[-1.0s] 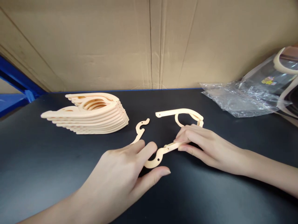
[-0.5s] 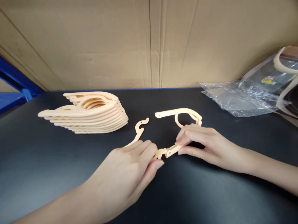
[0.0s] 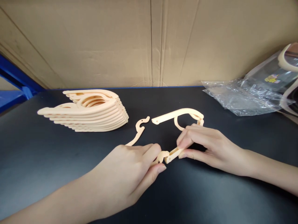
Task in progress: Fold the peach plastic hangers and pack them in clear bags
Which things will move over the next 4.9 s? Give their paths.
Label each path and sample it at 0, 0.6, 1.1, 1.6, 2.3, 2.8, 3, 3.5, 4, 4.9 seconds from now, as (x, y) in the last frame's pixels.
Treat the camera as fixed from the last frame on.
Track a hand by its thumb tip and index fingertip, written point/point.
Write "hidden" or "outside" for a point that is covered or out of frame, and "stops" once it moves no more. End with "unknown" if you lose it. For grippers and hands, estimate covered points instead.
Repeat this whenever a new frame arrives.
peach plastic folding hanger: (189, 123) (189, 122) (190, 122) (189, 124) (190, 126) (189, 129) (189, 129) (190, 128) (189, 130) (188, 133)
small peach hanger clip: (159, 158) (160, 153) (155, 170) (156, 172) (158, 169) hidden hidden hidden hidden hidden
left hand: (161, 164)/(152, 172) (160, 154)/(158, 169) (164, 156)/(165, 181) (164, 160)/(159, 190) (153, 164)/(152, 182) (164, 167)/(165, 148) (168, 170)/(170, 149) (167, 166)/(172, 157) (163, 169)/(170, 152) (160, 166)/(171, 151)
right hand: (181, 155)/(181, 155) (179, 154)/(181, 152) (180, 154)/(179, 155) (179, 156)/(178, 157) (180, 156)/(179, 157) (179, 160)/(180, 160) (179, 160)/(181, 161) (179, 161)/(181, 160) (180, 164)/(182, 162) (177, 162)/(181, 160)

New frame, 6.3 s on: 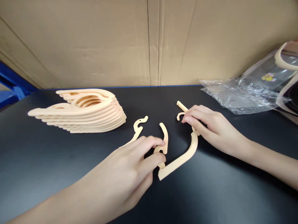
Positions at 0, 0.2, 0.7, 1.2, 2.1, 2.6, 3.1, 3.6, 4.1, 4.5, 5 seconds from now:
peach plastic folding hanger: (193, 138) (193, 139) (191, 142) (189, 142) (183, 147) (174, 144) (173, 149) (154, 158) (153, 137) stops
small peach hanger clip: (163, 144) (163, 146) (167, 148) (176, 159) (166, 146) (162, 126) (165, 126) (167, 126) (162, 113) (160, 111) (160, 111)
small peach hanger clip: (137, 129) (137, 129) (137, 129) (137, 129) (137, 129) (137, 129) (137, 129) (137, 129) (138, 128) (139, 132) (148, 142)
left hand: (151, 164)/(164, 170) (157, 170)/(165, 175) (162, 186)/(169, 178) (154, 185)/(181, 179) (151, 151)/(164, 149) (159, 156)/(165, 138) (164, 161)/(165, 140) (165, 161)/(158, 131) (139, 143)/(143, 141) (133, 143)/(139, 137) (140, 140)/(152, 134)
right hand: (187, 119)/(185, 126) (189, 118)/(184, 125) (186, 123)/(183, 127) (184, 127)/(181, 128) (183, 139)/(180, 141) (186, 158)/(174, 157) (186, 137)/(185, 138) (183, 176)/(172, 163) (178, 150)/(167, 136) (178, 153)/(166, 139) (181, 163)/(166, 145)

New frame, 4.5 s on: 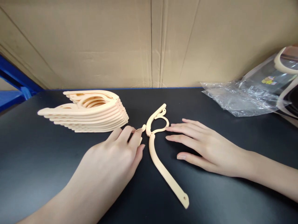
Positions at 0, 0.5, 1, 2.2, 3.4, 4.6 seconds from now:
peach plastic folding hanger: (153, 136) (153, 136) (153, 136) (150, 128) (139, 133) (139, 134)
small peach hanger clip: (162, 113) (162, 113) (162, 113) (160, 119) (150, 116) (147, 113)
small peach hanger clip: (141, 133) (150, 142) (179, 148) (185, 137) (181, 146) (181, 150)
left hand: (136, 143)/(141, 137) (143, 139)/(154, 134) (159, 154)/(175, 145) (155, 152)/(157, 155) (166, 156)/(175, 142) (164, 157)/(176, 148)
right hand: (179, 153)/(167, 139) (183, 163)/(168, 145) (189, 141)/(178, 136) (185, 136)/(182, 137) (186, 151)/(178, 155) (186, 156)/(179, 160)

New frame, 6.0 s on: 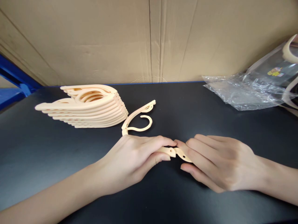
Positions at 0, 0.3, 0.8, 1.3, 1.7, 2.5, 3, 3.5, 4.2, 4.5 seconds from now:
peach plastic folding hanger: (139, 129) (139, 130) (150, 126) (148, 131) (149, 131) (178, 151) (178, 152) (172, 156) stops
small peach hanger clip: (148, 110) (148, 110) (144, 106) (143, 106) (142, 106) (158, 136) (163, 141) (155, 159) stops
small peach hanger clip: (183, 156) (184, 158) (192, 139) (175, 136) (174, 142) (183, 124) (174, 131) (160, 142) (165, 142) (164, 143)
left hand: (166, 154)/(176, 147) (167, 155)/(175, 147) (156, 138)/(159, 129) (156, 137)/(155, 122) (157, 137)/(155, 123) (142, 134)/(163, 123) (154, 148)/(170, 134) (164, 177)/(170, 128) (164, 171)/(176, 132) (164, 174)/(177, 133)
right hand: (185, 163)/(180, 151) (182, 167)/(184, 158) (191, 140)/(189, 144) (191, 139)/(183, 147) (194, 140)/(184, 152) (192, 133)/(176, 135) (186, 132)/(178, 128) (183, 166)/(168, 143) (181, 181)/(165, 153) (180, 181)/(166, 154)

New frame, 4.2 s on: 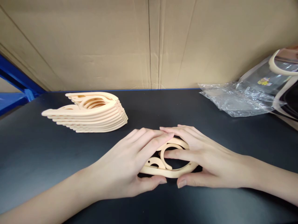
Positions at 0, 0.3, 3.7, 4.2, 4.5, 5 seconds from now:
peach plastic folding hanger: (170, 159) (169, 160) (82, 98) stops
small peach hanger clip: (155, 162) (154, 163) (63, 103) stops
small peach hanger clip: (162, 147) (161, 148) (71, 94) stops
clear plastic bag: (233, 100) (233, 100) (233, 100) (236, 93) (236, 91) (180, 126)
right hand: (178, 185)/(163, 158) (177, 185)/(163, 159) (182, 136)/(175, 123) (218, 104)/(217, 98) (239, 93)/(234, 97) (201, 182)/(173, 171)

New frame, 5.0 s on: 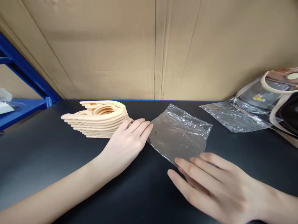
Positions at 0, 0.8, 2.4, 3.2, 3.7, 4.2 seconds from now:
clear plastic bag: (179, 136) (191, 159) (183, 167) (170, 164) stops
left hand: (144, 133)/(153, 124) (140, 141)/(157, 135) (164, 171)/(160, 124) unknown
right hand: (196, 187)/(171, 177) (198, 218)/(183, 212) (191, 184)/(172, 143) (202, 157)/(187, 143) (201, 139)/(193, 136) (201, 138)/(194, 135)

